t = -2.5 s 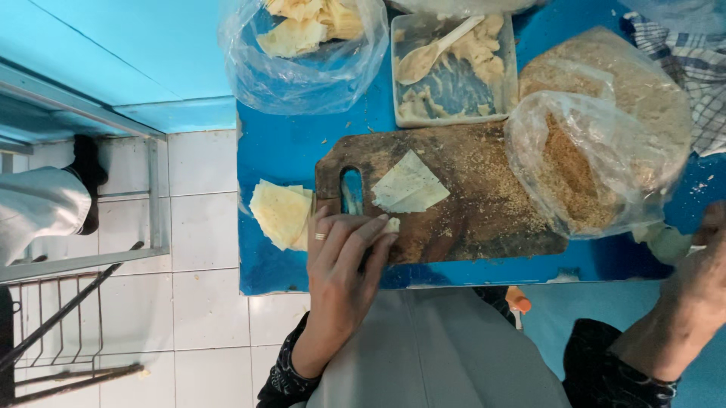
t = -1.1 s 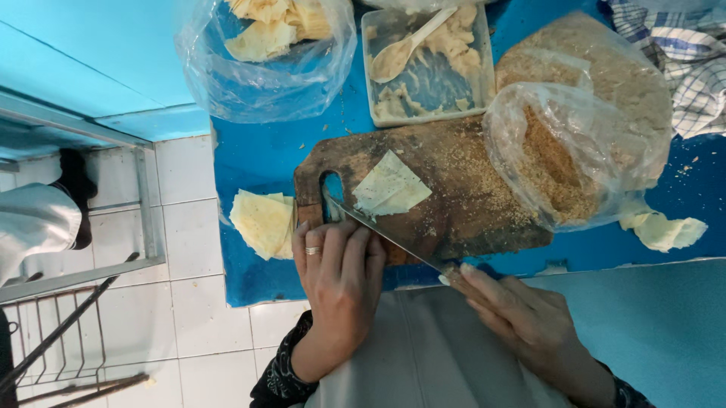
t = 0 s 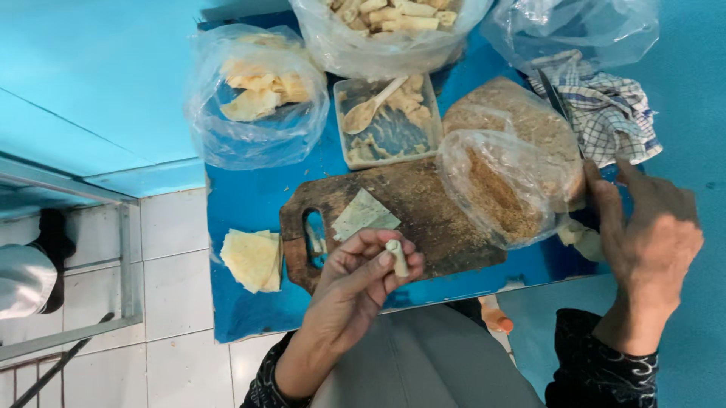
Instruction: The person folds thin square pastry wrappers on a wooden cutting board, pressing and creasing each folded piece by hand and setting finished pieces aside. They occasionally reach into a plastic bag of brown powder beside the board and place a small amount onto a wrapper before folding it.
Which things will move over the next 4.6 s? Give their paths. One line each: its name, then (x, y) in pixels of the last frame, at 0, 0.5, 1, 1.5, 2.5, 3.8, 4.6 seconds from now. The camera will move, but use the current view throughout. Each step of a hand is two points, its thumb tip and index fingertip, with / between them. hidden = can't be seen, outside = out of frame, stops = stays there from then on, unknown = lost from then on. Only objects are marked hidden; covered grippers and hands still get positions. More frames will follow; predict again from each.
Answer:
knife with wooden handle: (576, 142) (580, 159) stops
rolled pastry piece: (397, 257) (395, 280) hidden hidden hidden hidden hidden
left hand: (388, 254)/(396, 238) (401, 293)/(405, 243) (322, 255)/(305, 238) (337, 230)/(325, 222) (316, 234)/(314, 227) (330, 243)/(328, 221) (330, 263)/(326, 238)
right hand: (600, 180)/(620, 163) (410, 313)/(379, 274) (468, 81)/(449, 30) (503, 202)/(480, 167) (336, 260)/(322, 235) (372, 225)/(378, 204) (360, 243)/(349, 227)

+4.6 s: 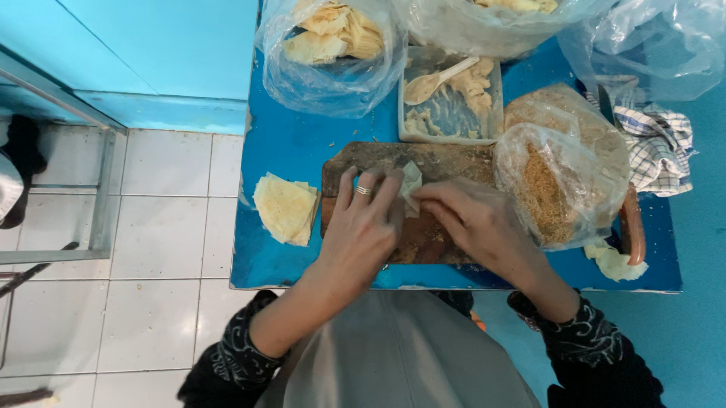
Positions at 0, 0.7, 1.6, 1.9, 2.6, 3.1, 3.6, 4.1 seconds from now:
thin pastry wrapper: (411, 187) (412, 182) (411, 177) (414, 177) (412, 170) (403, 165) (399, 162) (493, 53)
left hand: (388, 226)/(392, 199) (398, 197)/(398, 190) (393, 199)/(394, 185) (392, 193)/(395, 181) (393, 184)/(397, 175) (353, 186)/(360, 148) (266, 212)/(251, 188) (292, 205)/(281, 181)
right hand: (426, 210)/(420, 192) (421, 199)/(420, 189) (427, 196)/(422, 185) (428, 190)/(423, 174) (421, 185)/(424, 170) (413, 156)/(419, 146) (411, 179)/(404, 161) (522, 68)/(519, 46)

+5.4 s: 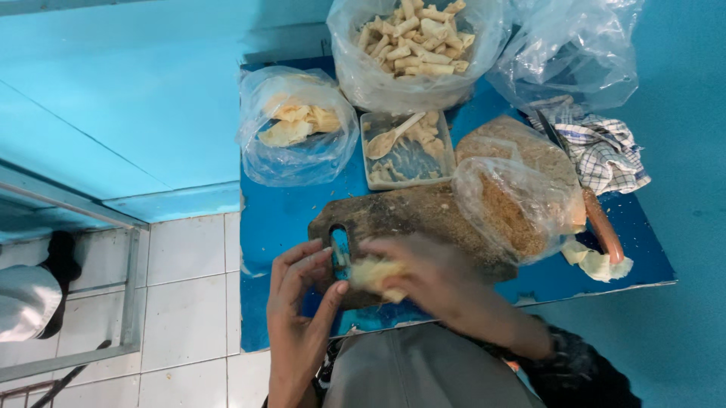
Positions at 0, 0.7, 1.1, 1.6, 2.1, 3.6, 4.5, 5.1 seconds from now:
thin pastry wrapper: (434, 29) (434, 29) (428, 17) (397, 224) (376, 258) (366, 250) stops
stack of pastry wrappers: (378, 277) (286, 255) (276, 253) stops
left hand: (343, 284)/(326, 254) (270, 254)/(262, 235) (271, 252)/(243, 228) (358, 272)/(337, 237) (359, 267)/(356, 257) (360, 270)/(361, 244) (353, 263)/(357, 244) (317, 250)/(301, 230)
right hand: (387, 285)/(373, 246) (415, 90)/(413, 49) (438, 24)/outside (414, 212)/(392, 200) (390, 259)/(380, 247) (390, 247)/(360, 237) (383, 257)/(383, 247) (364, 233)/(368, 223)

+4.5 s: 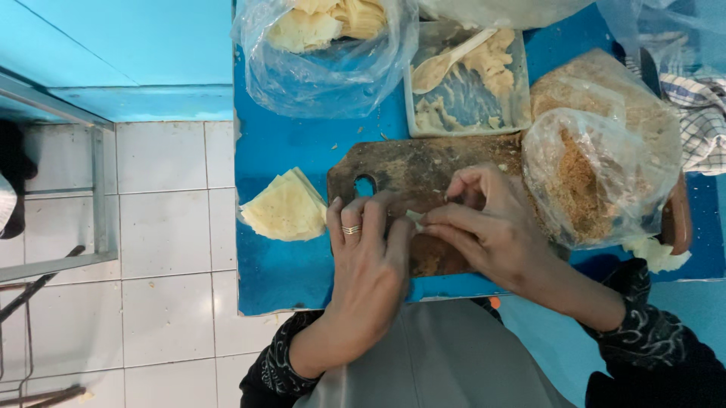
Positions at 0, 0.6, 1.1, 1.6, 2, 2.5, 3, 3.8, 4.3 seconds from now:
thin pastry wrapper: (415, 220) (408, 222) (409, 235) hidden hidden hidden hidden hidden hidden
stack of pastry wrappers: (284, 207) (284, 207) (284, 207) (293, 220) (357, 262) (503, 210) (407, 233) (333, 233) (403, 250)
thin pastry wrapper: hidden hidden hidden hidden hidden hidden hidden (535, 213) (496, 268)
left hand: (397, 244)/(406, 220) (356, 229)/(340, 202) (280, 230)/(251, 205) (279, 232)/(272, 222) (336, 289)/(327, 280) (337, 279)/(327, 253) (400, 263)/(405, 255) (343, 255)/(330, 228) (384, 274)/(393, 251)
right hand: (433, 236)/(435, 223) (414, 203)/(420, 190) (420, 239)/(419, 223) unknown

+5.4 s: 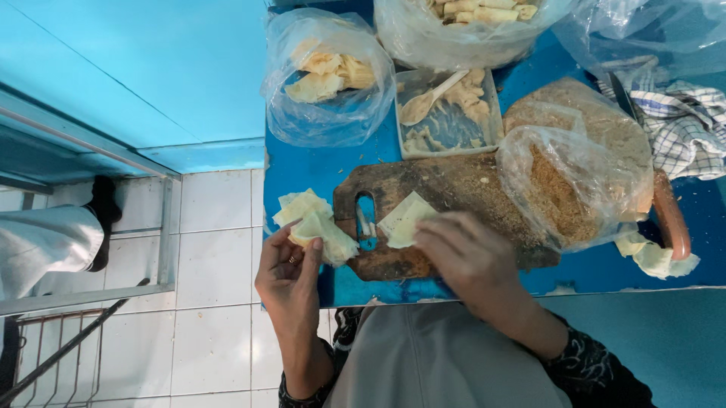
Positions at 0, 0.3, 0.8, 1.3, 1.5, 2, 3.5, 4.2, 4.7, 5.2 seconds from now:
stack of pastry wrappers: (323, 236) (348, 241) (394, 254) (398, 249) (393, 242) (321, 244) (314, 242) stops
thin pastry wrapper: hidden hidden hidden hidden hidden (458, 202) (421, 245) (419, 241) (430, 239) (430, 239)
left hand: (318, 242)/(302, 223) (337, 245)/(324, 223) (373, 258)/(375, 235) (385, 255)/(381, 234) (387, 258)/(382, 240) (311, 249)/(292, 226) (411, 263)/(395, 252) (415, 266)/(396, 246) (435, 268)/(414, 233) (436, 286)/(408, 233)
right hand: (435, 248)/(427, 234) (415, 264)/(413, 233) (415, 254)/(412, 246) (426, 244)/(422, 237) (412, 265)/(416, 239) (461, 227)/(469, 217) (446, 241)/(447, 222) (444, 240)/(442, 220) (501, 195)/(470, 167) (496, 134)/(485, 115)

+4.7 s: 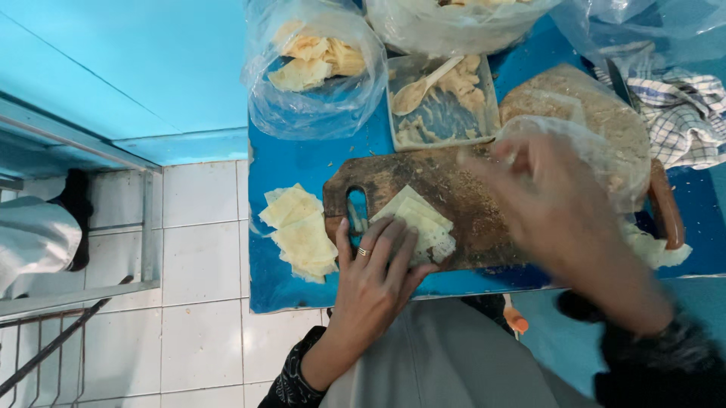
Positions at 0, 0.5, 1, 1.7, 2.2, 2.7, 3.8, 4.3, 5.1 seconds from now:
small rolled wrapper scrap: hidden hidden hidden hidden hidden (310, 234) (634, 276) (508, 280) (490, 276)
left hand: (432, 268)/(410, 231) (433, 287)/(404, 231) (433, 286)/(403, 231) (433, 279)/(401, 231) (427, 290)/(393, 241) (315, 234)/(304, 228) (496, 285)/(491, 237) (500, 269)/(501, 258) (464, 288)/(472, 271)
right hand: (502, 191)/(470, 162) (493, 124)/(482, 104) (503, 124)/(466, 121) (443, 194)/(404, 185) (515, 222)/(471, 209) outside (665, 269)/(666, 236) (518, 279)/(508, 246) (490, 284)/(491, 244)

